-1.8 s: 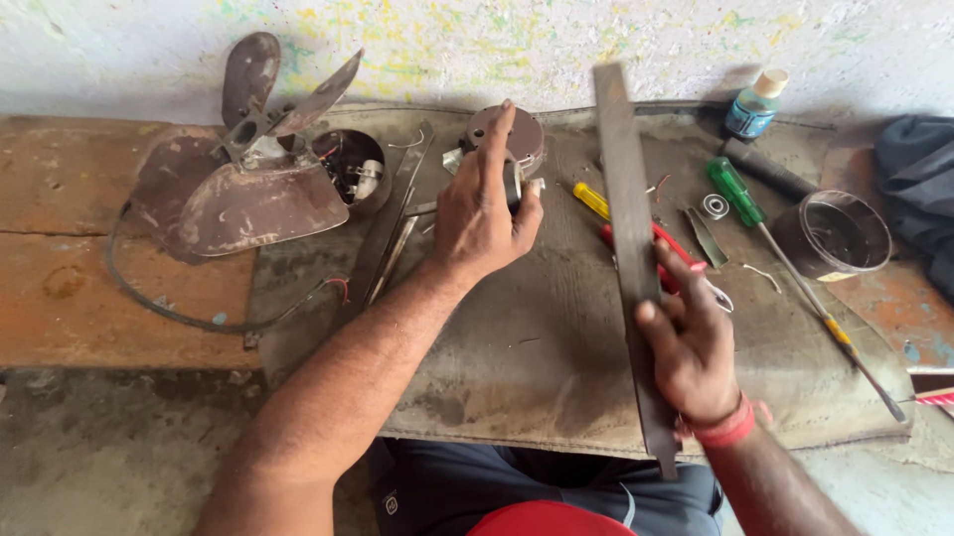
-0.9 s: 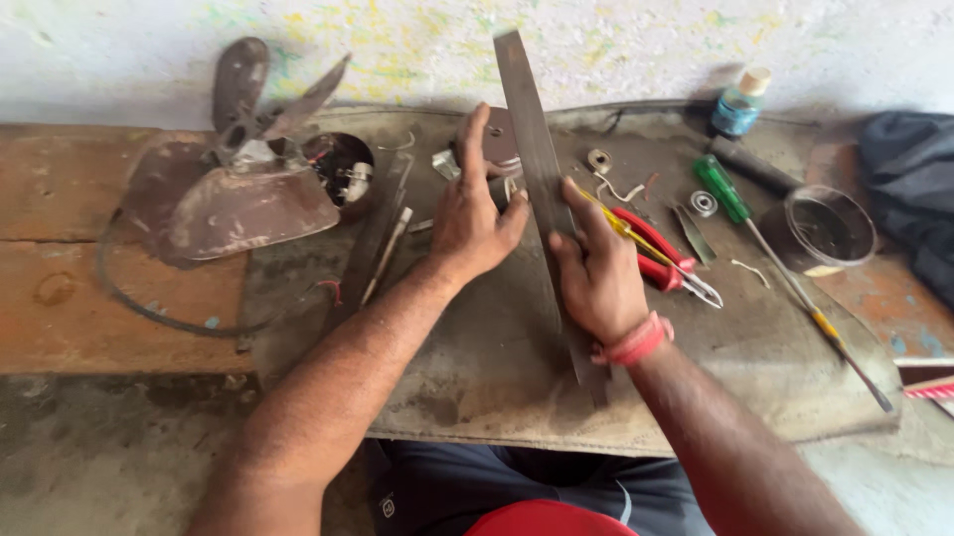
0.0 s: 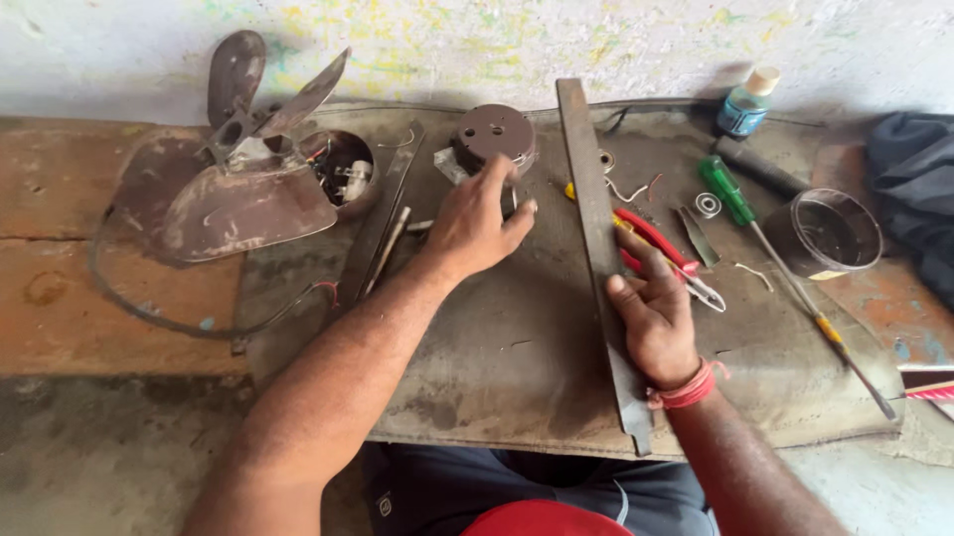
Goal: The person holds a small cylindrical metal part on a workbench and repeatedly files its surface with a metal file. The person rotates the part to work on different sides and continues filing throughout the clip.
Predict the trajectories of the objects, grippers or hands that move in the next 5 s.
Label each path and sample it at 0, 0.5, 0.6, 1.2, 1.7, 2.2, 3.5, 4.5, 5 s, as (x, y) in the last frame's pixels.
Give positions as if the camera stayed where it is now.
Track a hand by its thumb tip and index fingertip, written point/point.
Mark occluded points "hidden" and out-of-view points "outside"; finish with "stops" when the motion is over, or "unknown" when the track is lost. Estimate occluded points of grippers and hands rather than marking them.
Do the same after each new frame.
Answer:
long flat metal file: (601, 261) (600, 266) (598, 267) (587, 272) (602, 329) (583, 317) (592, 303) (636, 247) (624, 338)
cylindrical metal rotor with shaft: (499, 204) (494, 204) (504, 202) (498, 190) (495, 181) (499, 179) (510, 194) (514, 186) (515, 187)
left hand: (535, 205)/(515, 172) (543, 199)/(523, 176) (546, 216)/(518, 172) (521, 188)/(508, 162) (516, 180)/(511, 160) (518, 187)/(494, 114) (534, 194)/(493, 105) (545, 186)/(514, 114) (540, 188)/(496, 103)
right hand: (615, 282)/(623, 230) (606, 280)/(616, 230) (609, 282)/(615, 233) (599, 297)/(605, 242) (618, 367)/(622, 302) (590, 349)/(600, 286) (608, 339)/(619, 281) (650, 291)/(661, 232) (642, 390)/(648, 331)

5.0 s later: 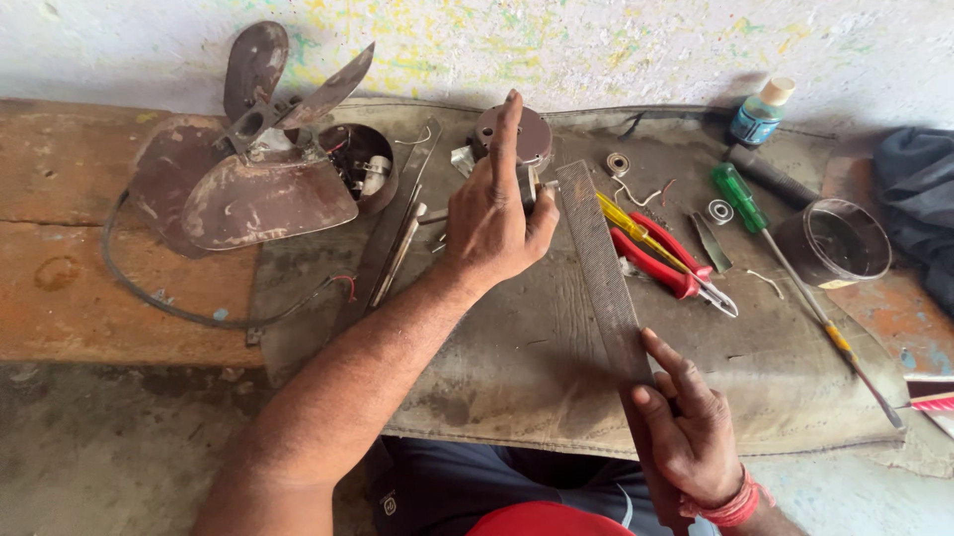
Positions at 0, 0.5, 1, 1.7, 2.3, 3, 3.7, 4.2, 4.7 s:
long flat metal file: (623, 342) (579, 259) (611, 223) (624, 347) (606, 328) (634, 282) (601, 320) (599, 327) (627, 244)
left hand: (542, 192)/(502, 105) (540, 189)/(487, 96) (564, 219)/(575, 177) (545, 199)/(508, 108) (540, 201)/(495, 108) (536, 193)/(507, 111) (541, 199)/(497, 107) (534, 193)/(483, 99) (563, 198)/(545, 128)
right hand: (641, 394)/(648, 336) (591, 298)/(604, 240) (618, 195)/(613, 163) (645, 395)/(651, 340) (612, 352)/(624, 294) (647, 313)/(659, 260) (614, 356)/(624, 297) (607, 362)/(618, 310) (639, 244)/(641, 206)

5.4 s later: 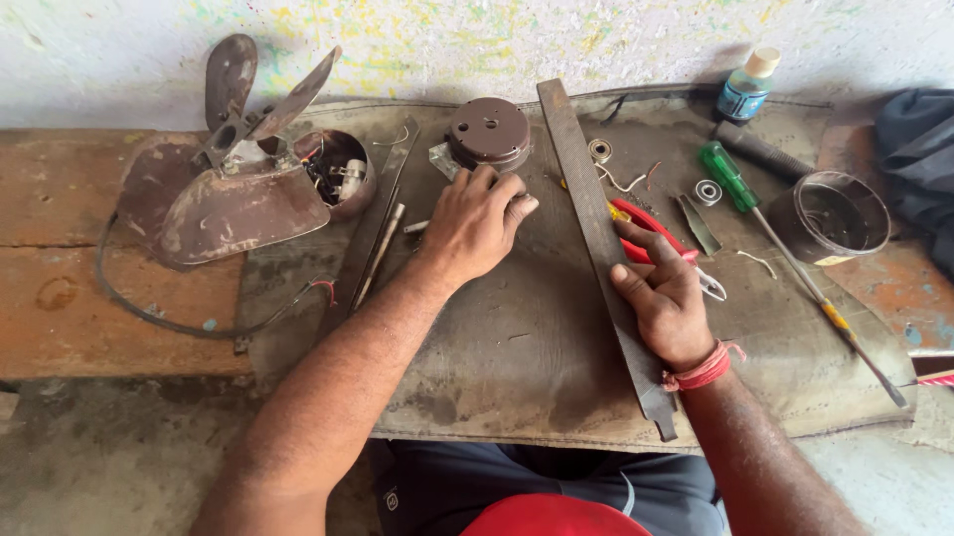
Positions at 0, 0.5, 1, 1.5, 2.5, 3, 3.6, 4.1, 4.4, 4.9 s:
long flat metal file: (605, 256) (600, 257) (601, 259) (600, 260) (607, 327) (592, 308) (630, 225) (617, 318) (587, 285) (578, 289)
cylindrical metal rotor with shaft: (492, 208) (495, 208) (497, 205) (495, 201) (491, 182) (504, 176) (499, 183) (495, 174) (503, 185) (500, 188)
left hand: (539, 207)/(517, 195) (531, 223)/(523, 187) (531, 215)/(520, 174) (515, 205)/(486, 163) (512, 176)/(513, 183) (530, 181)/(512, 150) (530, 178)/(510, 145) (517, 175)/(498, 148) (529, 188)/(515, 168) (526, 193)/(509, 156)
right hand: (615, 270)/(616, 223) (612, 274)/(613, 226) (611, 274)/(613, 226) (610, 274)/(612, 226) (621, 356)/(624, 297) (600, 332)/(610, 275) (645, 271)/(655, 216) (638, 355)/(640, 300) (605, 311)/(610, 257) (593, 324)/(601, 273)

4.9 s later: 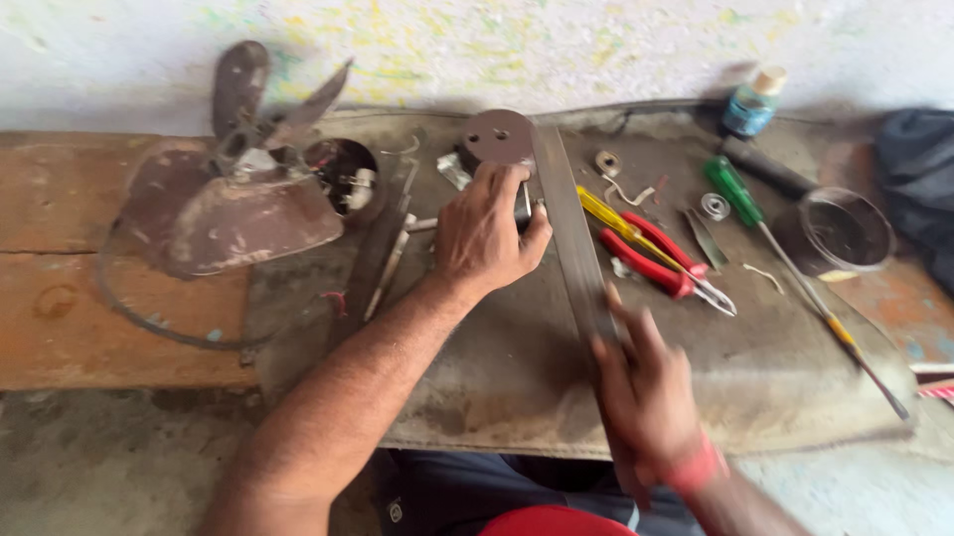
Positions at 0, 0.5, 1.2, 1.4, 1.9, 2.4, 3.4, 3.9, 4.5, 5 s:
long flat metal file: (590, 310) (634, 255) (620, 357) (579, 263) (581, 275) (644, 279) (630, 332) (577, 234) (574, 227) (647, 308)
left hand: (540, 213)/(524, 177) (542, 208)/(528, 171) (531, 200)/(516, 172) (538, 208)/(523, 181) (540, 212)/(523, 174) (541, 202)/(527, 163) (535, 199)/(521, 166) (543, 207)/(530, 181) (550, 228)/(547, 186) (540, 200)/(524, 167)
right hand: (605, 346)/(614, 294) (646, 280)/(655, 229) (639, 400)/(645, 341) (592, 292)/(603, 237) (595, 313)/(605, 268) (657, 308)/(667, 258) (642, 376)/(650, 323) (583, 262)/(596, 210) (572, 201)/(582, 169) (662, 352)/(675, 294)

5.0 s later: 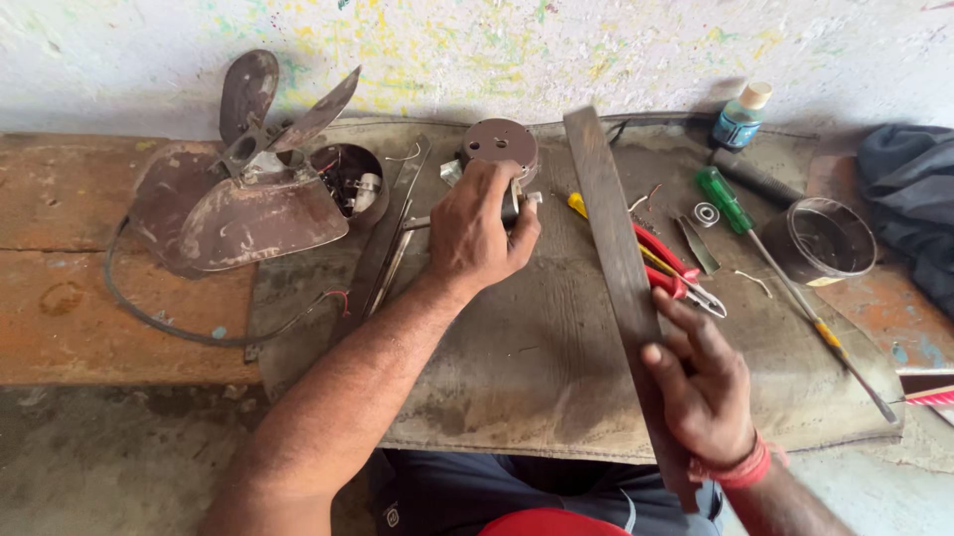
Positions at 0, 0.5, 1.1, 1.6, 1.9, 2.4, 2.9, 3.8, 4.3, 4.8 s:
long flat metal file: (634, 308) (610, 355) (594, 333) (601, 259) (621, 307) (614, 358) (579, 292) (601, 281) stops
cylindrical metal rotor with shaft: (504, 205) (503, 206) (500, 201) (508, 217) (505, 209) (505, 210) (508, 206) (511, 230) stops
left hand: (530, 203)/(514, 172) (526, 204)/(511, 173) (524, 205)/(513, 182) (531, 218)/(525, 185) (529, 209)/(517, 176) (529, 209)/(514, 177) (535, 211)/(518, 178) (536, 240)/(522, 206) (542, 261)/(527, 216) (536, 248)/(533, 211)
right hand: (648, 350)/(660, 294) (631, 400)/(635, 347) (607, 366)/(612, 311) (598, 232)/(573, 212) (643, 352)/(651, 296) (636, 400)/(635, 347) (590, 318)/(599, 267) (613, 284)/(613, 247) stops

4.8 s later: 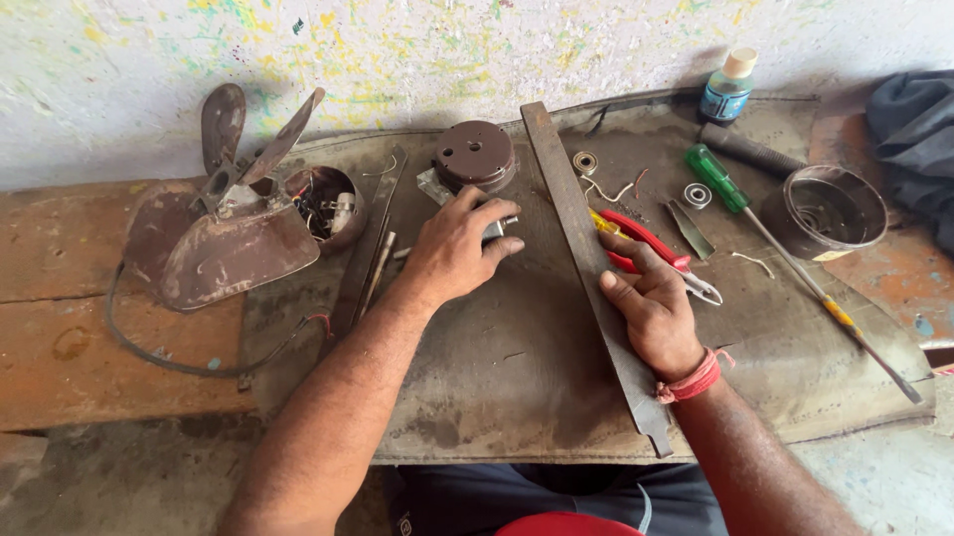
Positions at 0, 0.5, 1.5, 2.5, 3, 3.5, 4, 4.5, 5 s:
long flat metal file: (593, 275) (590, 276) (586, 275) (516, 203) (553, 221) (638, 316) (589, 320) (580, 328) (575, 334)
cylindrical metal rotor with shaft: (487, 228) (484, 228) (483, 221) (472, 213) (484, 231) (479, 204) (492, 212) (483, 208) (472, 210)
left hand: (520, 248)/(514, 210) (517, 249)/(509, 210) (508, 216)/(492, 191) (502, 213)/(475, 148) (525, 241)/(524, 200) (504, 202)/(448, 124) (511, 219)/(471, 137) (495, 219)/(459, 142) (499, 211)/(429, 123)
right hand: (605, 277)/(599, 237) (602, 282)/(600, 240) (592, 290)/(592, 241) (538, 240)/(538, 187) (549, 196)/(558, 162) (656, 361)/(660, 301) (613, 353)/(612, 298) (596, 357)/(596, 303) (590, 361)/(591, 306)

